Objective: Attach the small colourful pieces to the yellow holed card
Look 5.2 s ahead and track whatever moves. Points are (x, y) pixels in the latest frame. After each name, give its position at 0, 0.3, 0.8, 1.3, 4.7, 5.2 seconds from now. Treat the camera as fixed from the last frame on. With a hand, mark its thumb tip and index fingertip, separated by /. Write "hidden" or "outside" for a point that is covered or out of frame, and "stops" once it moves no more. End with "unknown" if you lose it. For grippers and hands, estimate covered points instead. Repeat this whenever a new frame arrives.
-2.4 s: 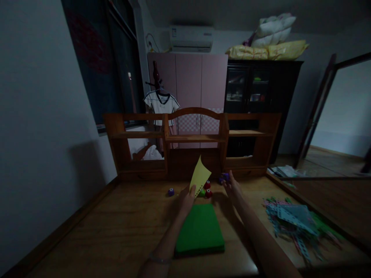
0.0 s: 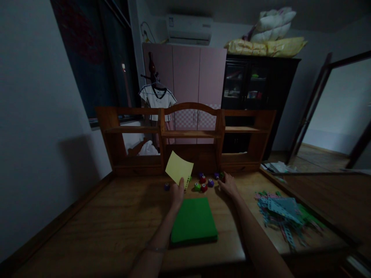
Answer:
yellow holed card: (179, 169) (180, 170) (181, 170) (182, 169) (201, 175) (197, 173)
small purple craft punch: (217, 175) (217, 175) (217, 178) (217, 180) (203, 185) (203, 185)
left hand: (183, 179)/(185, 185) (184, 179)/(185, 184) (185, 178)/(186, 184) (186, 179)/(187, 185) (196, 186)/(197, 184) (196, 186)/(196, 186)

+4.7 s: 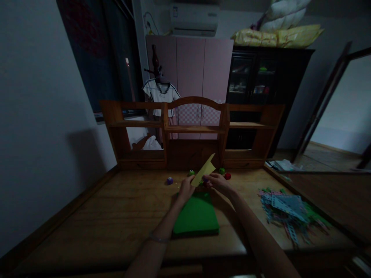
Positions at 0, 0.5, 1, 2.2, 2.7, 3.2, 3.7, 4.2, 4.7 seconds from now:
yellow holed card: (203, 170) (200, 168) (197, 166) stops

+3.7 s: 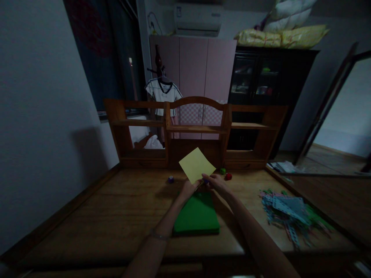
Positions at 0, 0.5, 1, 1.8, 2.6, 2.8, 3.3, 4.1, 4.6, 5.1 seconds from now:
yellow holed card: (197, 165) (197, 165) (198, 165) (199, 165) (196, 164) (195, 163) (189, 162) stops
small purple craft punch: (206, 181) (207, 177) (206, 179) (206, 180) (206, 177) (210, 175) (212, 173) (217, 172) (216, 176) (214, 177)
left hand: (201, 180)/(202, 176) (200, 179)/(200, 186) (200, 179)/(200, 184) (200, 180)/(199, 189) (198, 178)/(198, 187) (197, 177)/(197, 184) (193, 175)/(193, 183) stops
right hand: (205, 176)/(205, 182) (207, 172)/(208, 179) (206, 174)/(207, 180) (206, 175)/(207, 181) (207, 172)/(206, 178) (213, 168)/(210, 176) (215, 166)/(212, 174) (217, 168)/(213, 175) (216, 168)/(210, 175) (210, 172)/(209, 176)

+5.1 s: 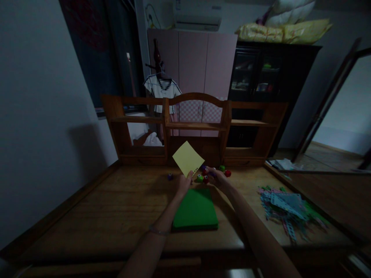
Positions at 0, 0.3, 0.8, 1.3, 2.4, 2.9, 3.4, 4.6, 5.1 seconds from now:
yellow holed card: (188, 158) (188, 159) (188, 159) (188, 158) (188, 159) (189, 158) (194, 157) (202, 155) (200, 156)
small purple craft punch: (213, 174) (212, 179) (212, 181) (217, 178) (217, 177) (217, 176) (217, 176) (217, 183) (217, 183)
right hand: (209, 169)/(209, 173) (207, 175)/(204, 175) (208, 177)/(202, 173) (213, 177)/(206, 166) (213, 177)/(216, 176) (213, 175)/(216, 178) (213, 174)/(217, 176) (216, 166)/(213, 166) (213, 167)/(212, 167)

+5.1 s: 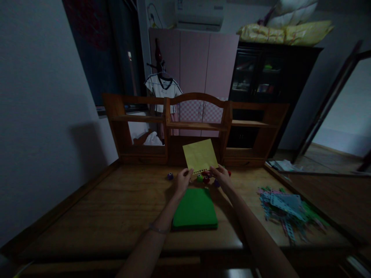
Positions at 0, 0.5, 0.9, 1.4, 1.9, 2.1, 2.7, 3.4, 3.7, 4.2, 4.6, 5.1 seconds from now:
yellow holed card: (200, 156) (200, 156) (201, 155) (202, 155) (193, 160) (194, 159) (180, 155) (158, 162) (166, 156) (185, 156) (181, 157) (187, 155)
small purple craft punch: (210, 175) (210, 175) (210, 175) (210, 175) (210, 175) (210, 175) (210, 175) (210, 175) (211, 173) (212, 170) (212, 165) (204, 170)
left hand: (193, 170)/(192, 174) (189, 168)/(190, 174) (183, 166)/(188, 172) (181, 165)/(188, 172) (193, 169)/(198, 180) (193, 169)/(198, 181) (183, 167)/(187, 176) (168, 169)/(174, 174) (175, 166)/(180, 174) (189, 168)/(191, 176) (189, 168)/(192, 174) (194, 170)/(195, 173)
right hand: (213, 167)/(212, 167) (212, 168)/(211, 168) (212, 168)/(213, 170) (212, 168)/(213, 168) (205, 172)/(205, 170) (206, 172)/(206, 169) (219, 164)/(215, 166) (216, 170)/(215, 168) (212, 178)/(209, 170) (212, 173)/(212, 169) (211, 169)/(211, 165) (206, 173)/(205, 169)

